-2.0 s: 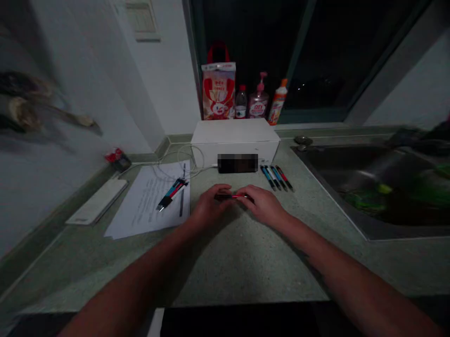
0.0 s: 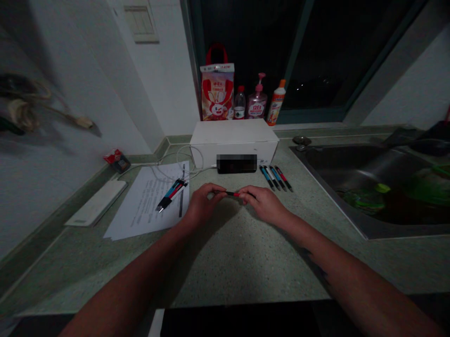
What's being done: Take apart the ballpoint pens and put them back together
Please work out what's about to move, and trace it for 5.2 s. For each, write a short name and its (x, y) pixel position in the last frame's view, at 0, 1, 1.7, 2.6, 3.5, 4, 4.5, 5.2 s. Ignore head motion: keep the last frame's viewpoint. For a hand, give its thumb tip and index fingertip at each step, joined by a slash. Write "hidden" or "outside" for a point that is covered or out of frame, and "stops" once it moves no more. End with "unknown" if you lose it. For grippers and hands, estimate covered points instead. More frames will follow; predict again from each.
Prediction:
red ballpoint pen with black grip: (236, 195) (253, 194) (243, 187) (275, 174) (278, 178) stops
white pen barrel with black clip: (178, 190) (178, 190) (178, 190) (178, 190) (221, 189) (237, 190) stops
black pen grip section: (166, 205) (166, 205) (166, 205) (166, 205) (202, 197) (222, 193) stops
left hand: (224, 194)/(224, 193) (232, 201)/(232, 203) (239, 214)/(245, 209) (223, 197)/(226, 196) (215, 194)/(221, 189) (223, 196)/(227, 195) (223, 196)/(227, 199) (225, 197)/(230, 196)
right hand: (241, 195)/(238, 199) (258, 174)/(263, 173) (239, 191)/(237, 186) (276, 173)/(278, 171) (237, 197)/(233, 187) (244, 187)/(245, 194) (243, 190)/(241, 187) (241, 193)/(240, 196)

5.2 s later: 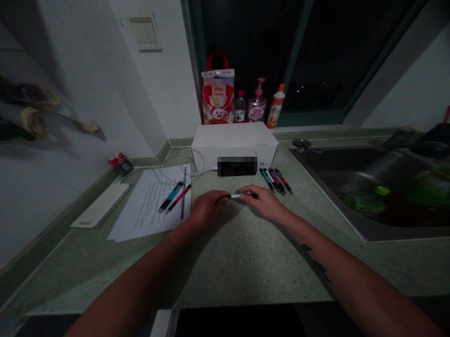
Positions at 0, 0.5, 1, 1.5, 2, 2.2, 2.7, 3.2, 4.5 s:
white pen barrel with black clip: (238, 196) (238, 198) (246, 196) (255, 183) (242, 197) (240, 193) (239, 193) (245, 181) (237, 197)
black pen grip section: (225, 198) (227, 200) (228, 198) (228, 201) (234, 214) (234, 214) (234, 214) (234, 214) (232, 209)
thin pen ink refill: hidden hidden (235, 198) (242, 200) (248, 214) (248, 214) (248, 214) (248, 214) (241, 210)
left hand: (225, 200)/(230, 198) (227, 200)/(233, 200) (225, 197)/(226, 205) (223, 200)/(227, 198) (230, 195)/(231, 195) (232, 197)/(233, 198) (226, 195)/(228, 193) (227, 201)/(228, 202) (229, 211)/(232, 210)
right hand: (241, 196)/(240, 198) (242, 197)/(241, 199) (245, 198)/(243, 197) (254, 182)/(250, 183) (241, 197)/(234, 195) (241, 194)/(241, 190) (243, 195)/(239, 193) (247, 188)/(246, 188) (244, 209)/(244, 211)

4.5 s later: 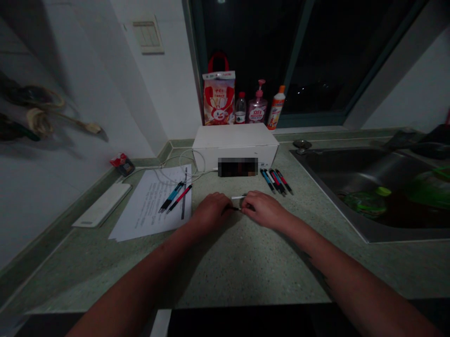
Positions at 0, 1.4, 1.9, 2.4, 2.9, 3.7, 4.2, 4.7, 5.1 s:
black pen grip section: (233, 209) (219, 200) (217, 199) (234, 204) (233, 198) (238, 197) (239, 199) (242, 199) (240, 215)
thin pen ink refill: (241, 210) (236, 201) (237, 208) stops
left hand: (230, 211)/(232, 210) (222, 200)/(225, 202) (221, 199)/(220, 195) (230, 217)/(238, 193) (230, 203)/(234, 198) (229, 201)/(232, 206) (229, 201)/(232, 206) (225, 198)/(229, 197) (217, 202)/(224, 205)
right hand: (245, 209)/(245, 211) (248, 203)/(247, 206) (246, 205)/(245, 205) (238, 210)/(231, 204) (243, 196)/(243, 198) (239, 200)/(238, 204) (239, 203)/(235, 199) (241, 204)/(237, 200) (238, 220)/(235, 215)

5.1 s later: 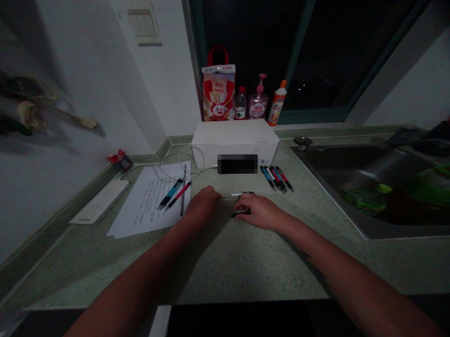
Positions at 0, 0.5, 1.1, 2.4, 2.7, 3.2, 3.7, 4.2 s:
black pen grip section: (239, 213) (238, 213) (238, 199) (239, 198) (239, 197) (239, 197) (243, 218) (243, 218)
left hand: (216, 200)/(223, 203) (215, 199)/(219, 196) (231, 202)/(232, 201) (232, 199)/(231, 199) (232, 199)/(231, 199) (231, 199)/(231, 200) (232, 215)/(234, 213) (220, 197)/(222, 199)
right hand: (238, 217)/(234, 212) (241, 205)/(240, 205) (240, 203)/(240, 200) (237, 203)/(236, 195) (238, 201)/(238, 196) (238, 201)/(239, 199) (246, 205)/(246, 206) (248, 205)/(248, 207)

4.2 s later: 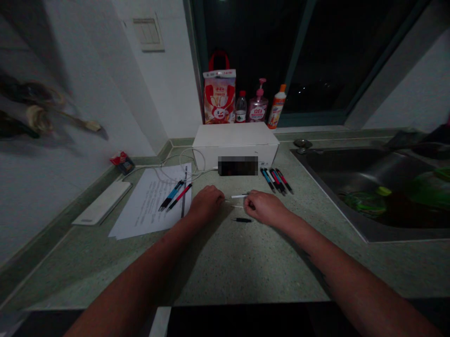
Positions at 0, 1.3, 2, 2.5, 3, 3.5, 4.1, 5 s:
white pen barrel with black clip: (240, 196) (240, 196) (240, 196) (241, 198) (241, 198) (240, 200) (251, 189) (244, 191)
thin pen ink refill: (236, 205) (236, 200) (242, 208) (242, 208) (242, 208) (242, 208) (243, 211) (236, 192)
left hand: (221, 198)/(222, 201) (224, 199)/(230, 200) (225, 202)/(229, 202) (224, 198)/(226, 202) (226, 204)/(228, 207) (225, 200)/(228, 203) (230, 210)/(231, 211) (222, 195)/(230, 194)
right hand: (248, 206)/(249, 208) (247, 202)/(246, 204) (244, 201)/(242, 200) (247, 198)/(246, 198) (247, 198)/(246, 199) (246, 200)/(245, 201) (247, 192)/(247, 190) (250, 193)/(243, 191)

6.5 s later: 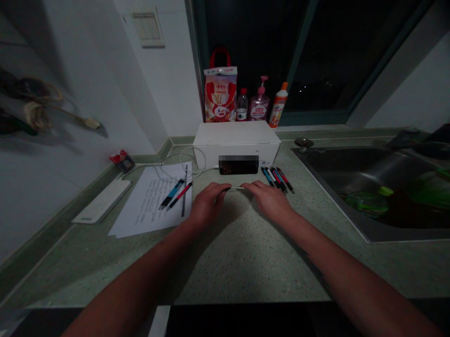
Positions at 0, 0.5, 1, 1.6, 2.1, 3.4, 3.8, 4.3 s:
white pen barrel with black clip: (243, 188) (242, 197) (242, 198) (238, 196) stops
left hand: (224, 193)/(232, 188) (230, 200)/(235, 198) (229, 202)/(234, 199) (231, 200)/(233, 191) (228, 194)/(228, 195) stops
right hand: (258, 194)/(242, 188) (242, 200)/(236, 197) (240, 200)/(236, 197) (241, 197)/(238, 201) stops

